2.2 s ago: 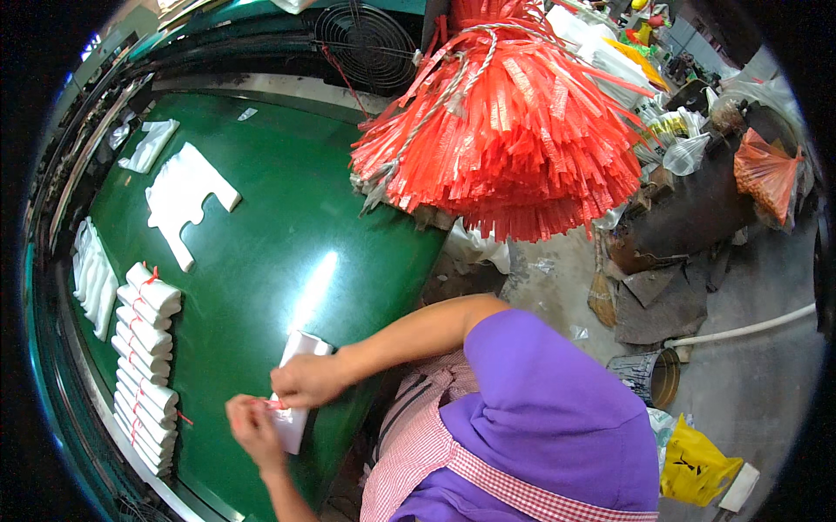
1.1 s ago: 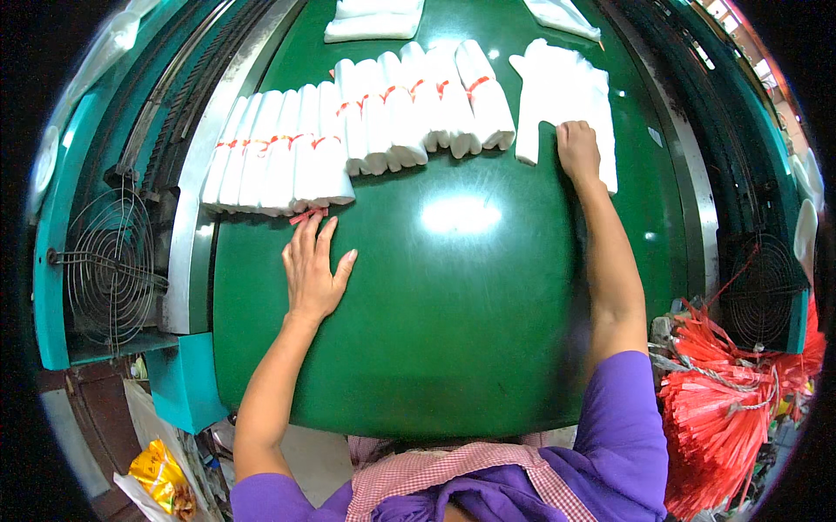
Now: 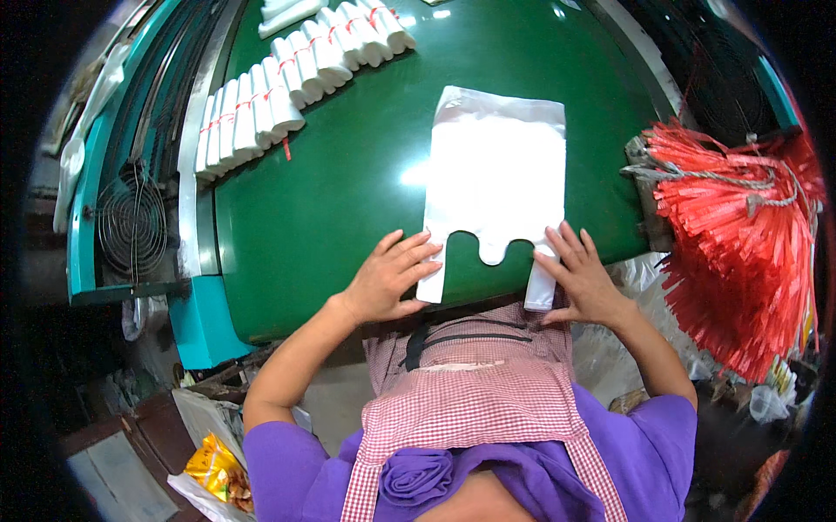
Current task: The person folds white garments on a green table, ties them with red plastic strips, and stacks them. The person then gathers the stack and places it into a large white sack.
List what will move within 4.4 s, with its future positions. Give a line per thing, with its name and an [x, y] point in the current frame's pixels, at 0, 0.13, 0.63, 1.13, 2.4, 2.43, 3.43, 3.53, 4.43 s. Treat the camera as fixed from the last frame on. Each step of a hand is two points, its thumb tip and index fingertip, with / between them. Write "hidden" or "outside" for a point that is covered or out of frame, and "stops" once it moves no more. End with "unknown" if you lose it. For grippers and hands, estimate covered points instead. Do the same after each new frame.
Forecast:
white plastic vest bag pack: [496, 183] [493, 184] [495, 162] [488, 169] [484, 226] [486, 228] [485, 257] [476, 269] [441, 248]
red plastic tying strip: hidden hidden hidden hidden hidden hidden [702, 150] [698, 136] [478, 229]
left hand: [419, 300]/[437, 265] [420, 277]/[434, 260] [483, 217]/[488, 201] [493, 206]/[489, 199] [451, 239]/[458, 229] [452, 243]/[460, 231] [471, 263]/[472, 241] [458, 275]/[458, 257] [455, 231]/[461, 197]
right hand: [548, 303]/[538, 254] [556, 280]/[542, 252] [514, 218]/[512, 210] [513, 227]/[514, 181] [536, 245]/[507, 230] [537, 246]/[509, 228] [710, 141]/[709, 140] [706, 130]/[698, 128] [472, 215]/[455, 225]

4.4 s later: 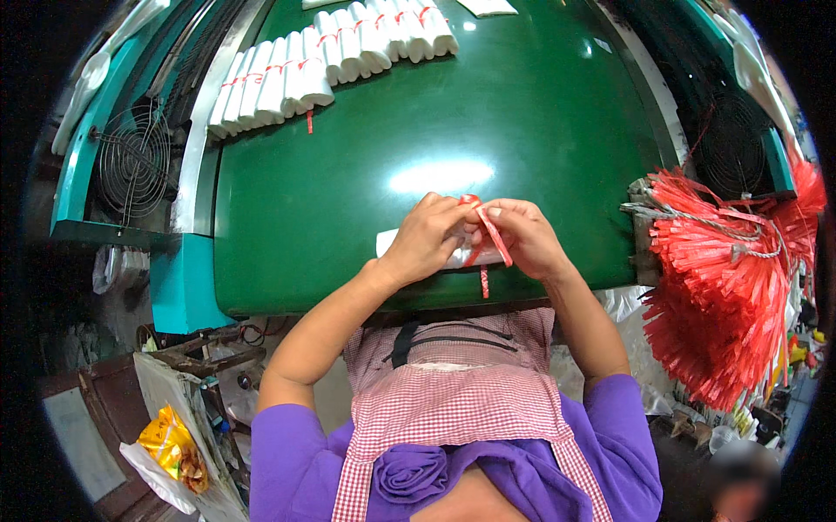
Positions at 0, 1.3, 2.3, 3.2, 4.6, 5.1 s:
white plastic vest bag pack: [447, 248] [435, 234] [469, 234] [428, 52] hidden hidden
red plastic tying strip: [487, 235] [417, 184] [453, 231] [436, 97] hidden hidden
stack of tied white bundles: [329, 55] [329, 55] [329, 55] [345, 63] [332, 90] [326, 91]
left hand: [463, 234]/[476, 203] [410, 207]/[406, 213] [450, 251]/[451, 219] [342, 85]/[345, 65] [260, 102]/[238, 89] [261, 97]/[239, 89]
right hand: [486, 220]/[468, 228] [420, 218]/[412, 222] [483, 259]/[476, 248] [399, 66]/[426, 28] [361, 85]/[405, 47] [355, 83]/[397, 47]

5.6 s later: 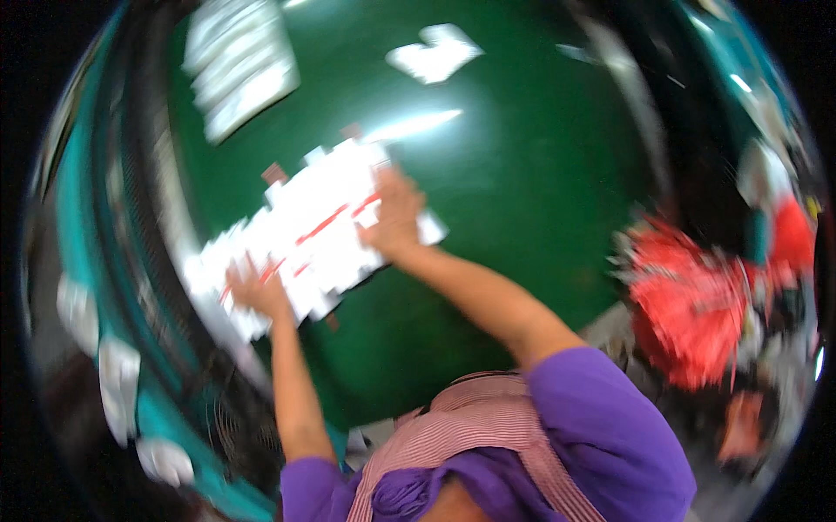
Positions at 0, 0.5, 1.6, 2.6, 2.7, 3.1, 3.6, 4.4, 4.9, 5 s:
stack of tied white bundles: [320, 232] [333, 232] [421, 364] [378, 472] [366, 496] outside outside outside outside outside
left hand: [267, 260]/[245, 252] [280, 260]/[260, 260] [422, 372]/[355, 368] [389, 455]/[342, 464] [379, 484]/[340, 493] outside outside outside [320, 520]/[317, 514] [319, 518]/[315, 513]

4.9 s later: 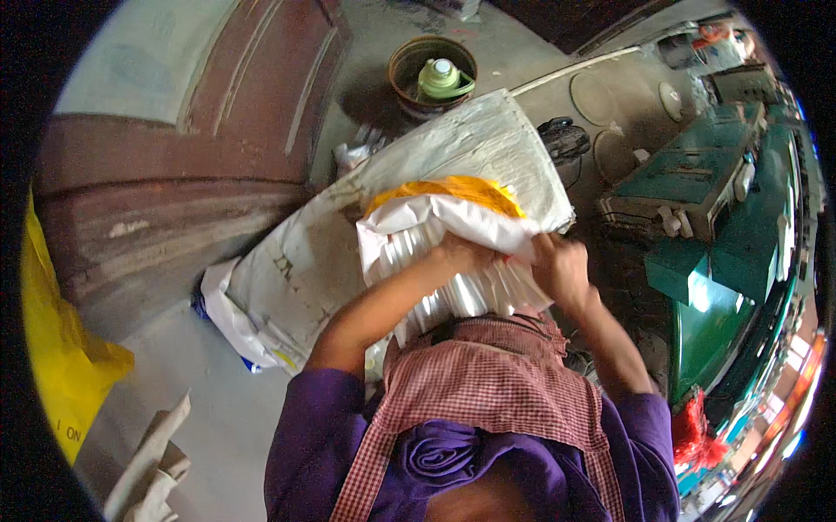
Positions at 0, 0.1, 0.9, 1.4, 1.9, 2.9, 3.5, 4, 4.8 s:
stack of tied white bundles: [457, 281] [458, 284] [450, 265] [471, 251] [471, 227] [468, 231] [448, 219] [444, 229] [448, 246]
large white and yellow sack: [451, 228] [451, 237] [451, 214] [458, 221] [464, 224] [464, 238] [452, 231] [433, 225] [437, 234]
left hand: [509, 245]/[504, 233] [509, 242]/[506, 229] [386, 244]/[373, 228] [419, 304]/[389, 293] [447, 308]/[409, 296] [525, 286]/[552, 267] [510, 264]/[519, 247] [352, 220]/[359, 202] [366, 298]/[355, 264]
right hand: [534, 248]/[535, 231] [536, 279]/[538, 261] [411, 264]/[399, 253] [432, 258]/[413, 237] [455, 287]/[429, 287] [536, 271]/[532, 252] [532, 282]/[535, 283] [505, 184]/[482, 185] [538, 231]/[532, 209]

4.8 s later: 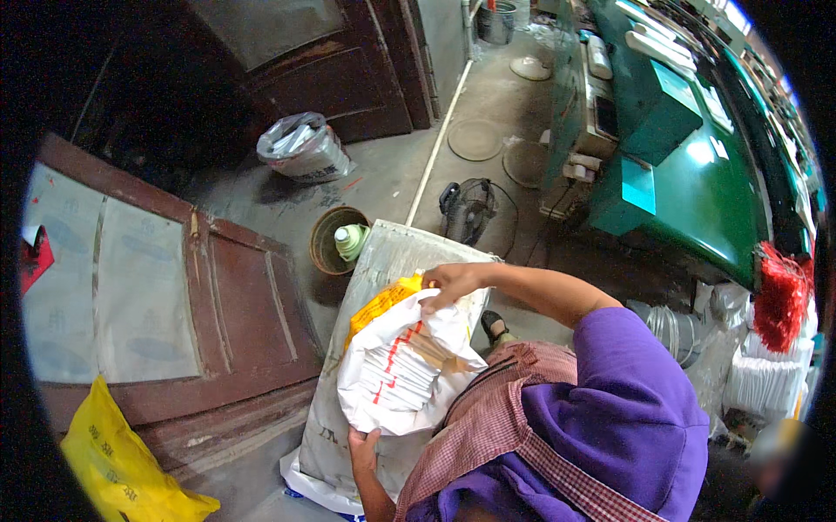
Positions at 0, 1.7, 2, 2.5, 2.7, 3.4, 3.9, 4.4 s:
stack of tied white bundles: [398, 364] [400, 343] [404, 331] [400, 358] [427, 381] [387, 375] [423, 351] [421, 372]
large white and yellow sack: [402, 358] [401, 337] [408, 328] [408, 355] [433, 376] [389, 368] [410, 369] [395, 379]
left hand: [378, 429]/[361, 410] [391, 407]/[381, 394] [401, 379]/[388, 370] [369, 442]/[330, 424] [376, 458]/[351, 435] [343, 413]/[319, 398] [421, 345]/[422, 330] [430, 342]/[429, 328]
right hand: [436, 311]/[430, 296] [440, 299]/[440, 289] [457, 291]/[456, 280] [486, 276]/[469, 257] [479, 302]/[472, 288] [401, 288]/[382, 283] [435, 293]/[409, 275] [428, 335]/[399, 299]

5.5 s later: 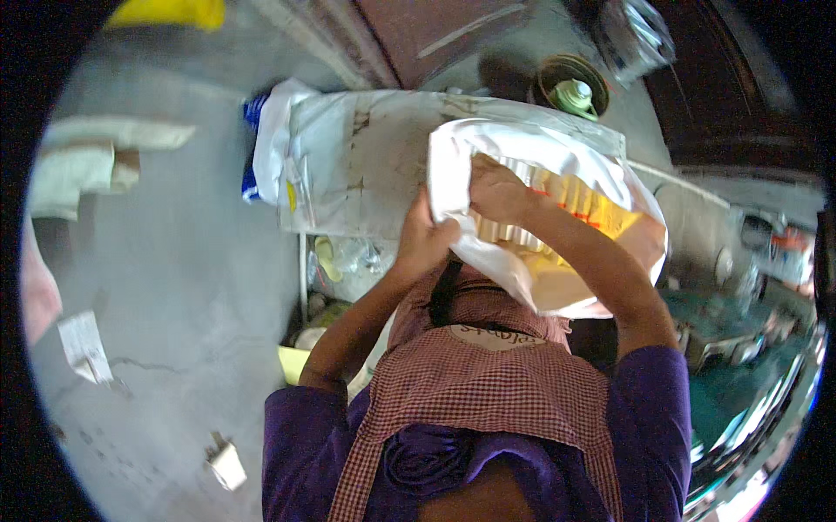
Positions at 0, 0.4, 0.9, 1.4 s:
stack of tied white bundles: [549, 209] [584, 224] [529, 201] [555, 215]
left hand: [462, 224]/[449, 193] [490, 278]/[483, 227] [432, 225]/[432, 176] [426, 169]/[439, 122]
right hand: [470, 202]/[463, 179] [474, 208]/[474, 185] [536, 184]/[538, 168] [547, 275]/[555, 268]

